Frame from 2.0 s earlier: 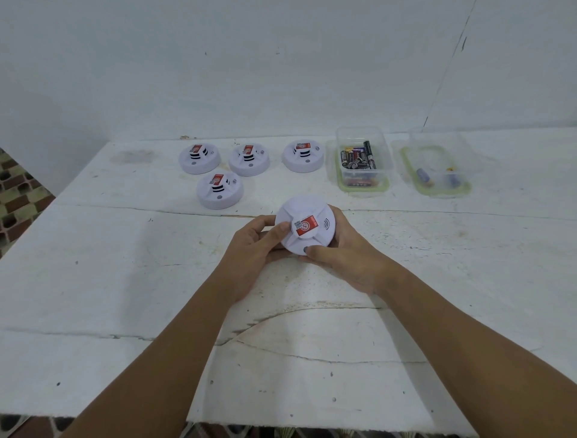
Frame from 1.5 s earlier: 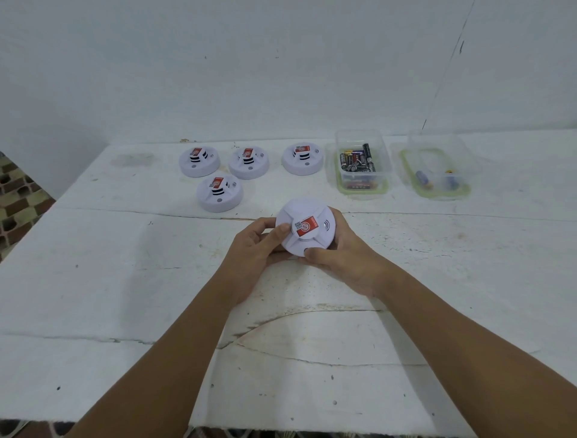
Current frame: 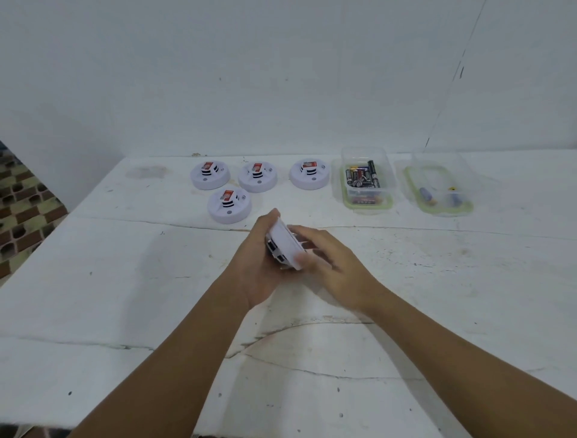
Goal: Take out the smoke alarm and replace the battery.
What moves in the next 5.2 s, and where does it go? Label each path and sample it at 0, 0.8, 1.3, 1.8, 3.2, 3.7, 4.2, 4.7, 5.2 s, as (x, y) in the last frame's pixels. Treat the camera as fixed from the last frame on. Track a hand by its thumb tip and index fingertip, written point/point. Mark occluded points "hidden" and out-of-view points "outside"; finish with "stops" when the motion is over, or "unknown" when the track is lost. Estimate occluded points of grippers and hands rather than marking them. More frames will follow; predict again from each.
white round smoke alarm: (285, 245) (277, 241) (270, 234) (273, 230) (267, 239) stops
white plastic mounting plate: (294, 242) (304, 230) (297, 251) stops
blue and yellow battery: hidden (276, 222) (279, 219) (290, 224) (295, 230) (292, 236) (291, 232) (289, 233) (283, 238)
left hand: (280, 211)/(298, 224) (271, 207)/(291, 221) (256, 200)/(288, 215) (256, 195)/(292, 221) (250, 213)/(285, 226) (249, 213)/(284, 227) (251, 213)/(285, 227) (250, 213)/(286, 229) (255, 216)/(285, 229)
right hand: (295, 253)/(289, 230) (295, 232)/(307, 222) (297, 228)/(296, 203) (292, 232)/(287, 211) (300, 225)/(297, 219) (295, 221)/(297, 231) (294, 216)/(299, 228) (291, 215)/(301, 230) (278, 229)/(291, 232)

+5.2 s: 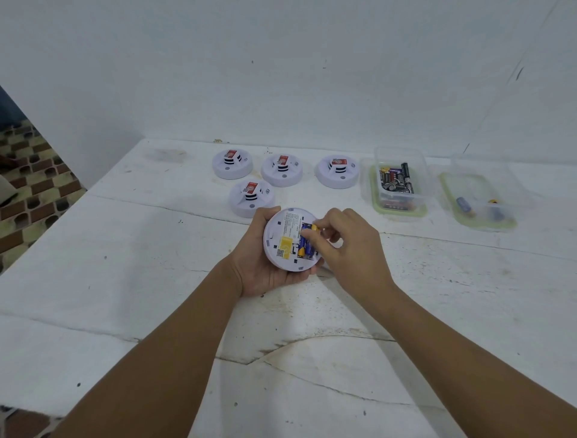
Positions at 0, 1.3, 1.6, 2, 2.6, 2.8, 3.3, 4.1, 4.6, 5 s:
blue and yellow battery: (303, 240) (304, 237) (303, 236) (307, 239) (306, 236) (318, 226) (310, 226) (303, 232) stops
right hand: (307, 231)/(320, 235) (303, 245)/(307, 229) (304, 251)/(306, 225) (310, 251)/(313, 245) (314, 233)/(307, 224) (330, 212)/(323, 219) (321, 210)/(317, 219) (298, 250)/(316, 220) (319, 217)/(328, 223) (324, 276)/(337, 246)

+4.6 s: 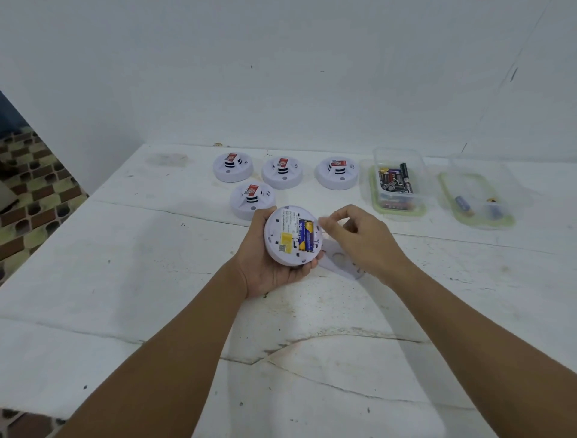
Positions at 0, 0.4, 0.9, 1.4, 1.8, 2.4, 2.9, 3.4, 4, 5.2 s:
white round smoke alarm: (293, 236) (293, 236) (303, 243) (304, 237) (311, 229) (343, 234) (341, 246) (339, 247) stops
white plastic mounting plate: (342, 261) (341, 259) (328, 247) (339, 243) (372, 236) hidden hidden hidden hidden hidden
left hand: (277, 211)/(315, 232) (276, 210)/(314, 230) (297, 211)/(324, 233) (297, 206)/(323, 230) (307, 197)/(331, 219) (327, 212)/(329, 219) (327, 232)/(324, 231) (321, 234)/(321, 234) (319, 236)/(321, 239) (317, 236)/(319, 241)
right hand: (320, 218)/(329, 224) (326, 276)/(338, 247) (302, 263)/(302, 216) (302, 256)/(305, 216) (312, 243)/(322, 208) (363, 241)/(357, 216) (337, 272)/(349, 225) (337, 274)/(359, 218) (342, 278)/(361, 219) (353, 255)/(343, 226)

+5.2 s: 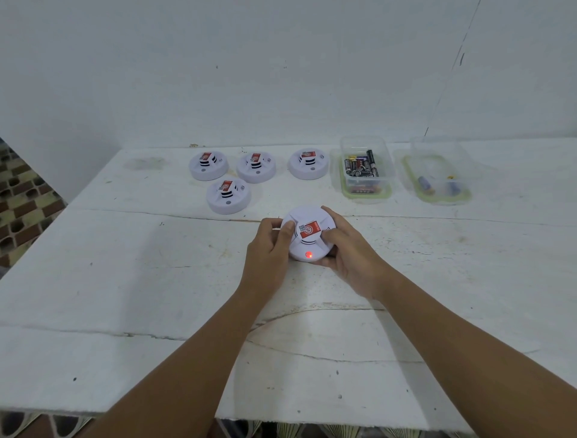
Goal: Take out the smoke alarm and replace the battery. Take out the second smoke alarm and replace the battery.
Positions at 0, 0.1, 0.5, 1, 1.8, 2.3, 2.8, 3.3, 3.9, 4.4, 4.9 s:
white round smoke alarm: (308, 234) (308, 234) (308, 234) (309, 233) (308, 234) (309, 234) (298, 222) (284, 196) (284, 189) stops
white round smoke alarm: (228, 194) (228, 194) (228, 194) (228, 194) (228, 194) (228, 194) (228, 194) (228, 194) (230, 188) (218, 198) (235, 218)
white plastic mounting plate: hidden hidden hidden hidden hidden hidden hidden hidden hidden (230, 194) (244, 216)
left hand: (286, 222)/(289, 227) (287, 221)/(289, 227) (287, 221)/(289, 227) (286, 221)/(289, 228) (287, 221)/(289, 228) (288, 222)/(289, 228) (278, 209)/(278, 217) (265, 199)/(267, 205) (247, 193)/(234, 173) (213, 184)/(239, 184) (217, 188)/(255, 198)
right hand: (322, 238)/(312, 212) (321, 239)/(311, 213) (322, 239)/(309, 215) (326, 240)/(317, 212) (326, 244)/(316, 218) (326, 243)/(316, 217) (290, 254)/(313, 196) (282, 208)/(292, 184) (283, 200)/(294, 178) (233, 204)/(238, 187) (234, 225)/(246, 194)

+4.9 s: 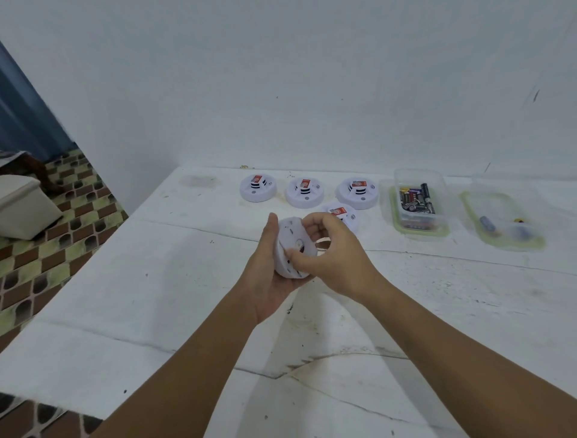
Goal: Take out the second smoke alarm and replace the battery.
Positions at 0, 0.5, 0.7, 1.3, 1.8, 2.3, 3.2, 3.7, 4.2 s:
white round smoke alarm: (291, 247) (313, 249) (299, 252) (311, 262) (308, 263) (309, 263) stops
white plastic mounting plate: (298, 246) (356, 234) (351, 258) hidden hidden hidden hidden hidden hidden
bunch of blue and yellow batteries: hidden (320, 259) (306, 258) (322, 265) (321, 266) (321, 268) (319, 273) (333, 268) (333, 268)
left hand: (275, 216)/(309, 227) (294, 219)/(317, 227) (287, 228)/(302, 230) (296, 236)/(324, 241) (293, 238)/(320, 245) (294, 237)/(320, 249) (294, 237)/(325, 251) stops
right hand: (288, 254)/(302, 224) (342, 247)/(362, 213) (341, 271)/(350, 240) (320, 272)/(325, 257) (319, 275)/(320, 255) (319, 277)/(321, 262) (324, 275)/(318, 263) (323, 268)/(332, 268) (318, 271)/(334, 265)

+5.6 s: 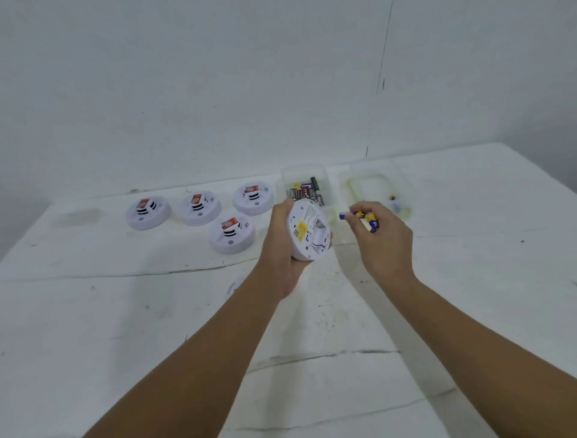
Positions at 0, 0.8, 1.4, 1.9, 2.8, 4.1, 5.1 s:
white round smoke alarm: (308, 229) (323, 215) (300, 217) (266, 219) (266, 216) (216, 273) (215, 270)
bunch of blue and yellow batteries: (362, 219) hidden hidden (384, 199) stops
bunch of black and silver batteries: hidden hidden hidden hidden (300, 202) (228, 272) (227, 269)
left hand: (293, 200)/(316, 210) (308, 188)/(328, 193) (284, 191)/(304, 197) (250, 194)/(269, 195) (249, 192)/(270, 195) (198, 249)/(233, 250) (195, 247)/(232, 248)
right hand: (350, 214)/(351, 215) (379, 188)/(373, 173) (348, 184)/(344, 166) (319, 191)/(305, 193) (314, 201)/(306, 205) (233, 257)/(239, 264) (233, 270)/(238, 247)

